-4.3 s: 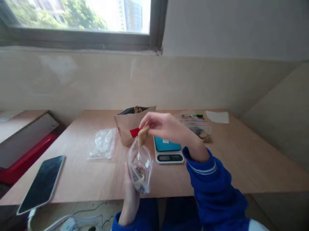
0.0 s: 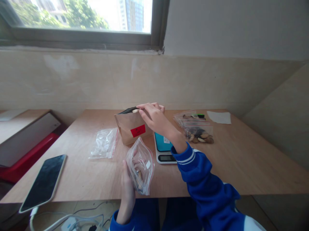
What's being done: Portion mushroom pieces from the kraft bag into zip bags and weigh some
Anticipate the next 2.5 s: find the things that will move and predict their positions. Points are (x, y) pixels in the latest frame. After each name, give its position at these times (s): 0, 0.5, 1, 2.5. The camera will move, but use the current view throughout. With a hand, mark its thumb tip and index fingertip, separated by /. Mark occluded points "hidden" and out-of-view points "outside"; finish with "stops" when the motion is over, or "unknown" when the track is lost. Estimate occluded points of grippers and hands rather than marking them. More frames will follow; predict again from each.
right hand: (140, 111)/(136, 110) (139, 106)/(136, 107) (140, 146)/(133, 152) (145, 170)/(142, 164)

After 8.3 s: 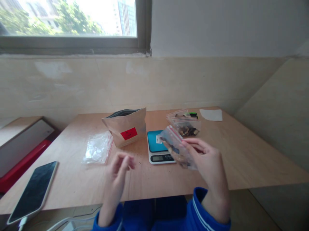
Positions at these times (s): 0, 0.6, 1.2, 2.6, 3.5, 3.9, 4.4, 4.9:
clear zip bag with red seal: (178, 149) (139, 160) (146, 159) (148, 164) (131, 159) (129, 158) (127, 159) (125, 157)
brown dried mushroom piece: hidden hidden hidden (148, 165) (123, 107) hidden hidden hidden
black dried mushroom piece: hidden hidden hidden hidden (138, 161) (137, 160) (133, 145) (128, 125)
left hand: (127, 156)/(130, 162) (146, 159)/(147, 167) (148, 165)/(146, 179) (138, 160)/(142, 156) (118, 161)/(130, 155) (115, 161)/(126, 155) (116, 163)/(125, 154) (111, 162)/(121, 153)
right hand: (181, 143)/(182, 143) (146, 160)/(142, 162) (162, 148)/(160, 151) (145, 172)/(146, 165) (120, 112)/(117, 104) (126, 115)/(120, 115) (134, 159)/(134, 160) (130, 122)/(130, 121)

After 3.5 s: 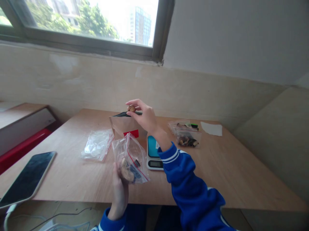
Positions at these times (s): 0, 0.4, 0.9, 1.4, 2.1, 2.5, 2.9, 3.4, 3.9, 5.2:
clear zip bag with red seal: (130, 160) (128, 159) (126, 159) (125, 157) (124, 159) (127, 163) (128, 163) (127, 162) (127, 162) (129, 168)
black dried mushroom piece: (137, 163) (135, 162) (135, 146) (134, 126) hidden hidden hidden hidden hidden hidden
dark and tan mushroom pieces: hidden hidden hidden hidden hidden hidden hidden (137, 147) (134, 111) hidden
left hand: (117, 160)/(129, 157) (115, 160)/(125, 155) (115, 162)/(124, 154) (111, 160)/(120, 153) (110, 160)/(120, 152) (115, 159)/(124, 157) (116, 159)/(125, 159) (113, 161)/(123, 158) stops
right hand: (128, 112)/(126, 105) (133, 116)/(128, 115) (134, 160)/(134, 162) (137, 124)/(137, 123) (134, 149)/(129, 152) (121, 178)/(116, 173) (123, 181)/(117, 167) (136, 155)/(135, 143) (130, 114)/(131, 104) (124, 176)/(122, 172)

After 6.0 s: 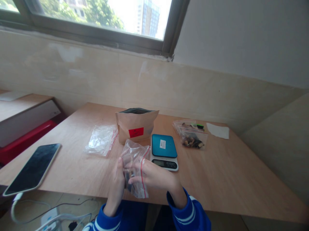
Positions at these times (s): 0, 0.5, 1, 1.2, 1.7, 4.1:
small dried mushroom piece: hidden hidden (141, 167) (147, 144) hidden hidden
right hand: (127, 184)/(124, 178) (131, 183)/(131, 178) (138, 173)/(141, 166) (147, 144)/(150, 140) (138, 114)/(139, 107) (124, 185)/(122, 183)

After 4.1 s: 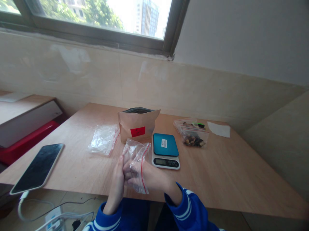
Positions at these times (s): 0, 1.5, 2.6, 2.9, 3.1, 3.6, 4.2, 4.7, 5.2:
clear zip bag with red seal: (136, 166) (102, 141) stops
clear zip bag with red seal: (195, 138) (195, 138) (212, 141) (154, 154) (138, 158) (139, 161) (150, 165) (153, 165) (145, 165)
left hand: (123, 155)/(129, 151) (97, 135)/(98, 127) (109, 141)/(110, 139) (153, 162)/(158, 166) (143, 159)/(145, 163) (140, 160)/(140, 169) (142, 166)/(140, 184) (138, 160)/(147, 154) (132, 159)/(134, 151)
right hand: (126, 184)/(125, 181) (154, 112)/(148, 108) (215, 136)/(212, 138) (165, 152)/(159, 153) (143, 159)/(139, 160) (140, 163)/(141, 169) (165, 149)/(167, 157) (168, 153)/(168, 156) (160, 159)/(158, 159)

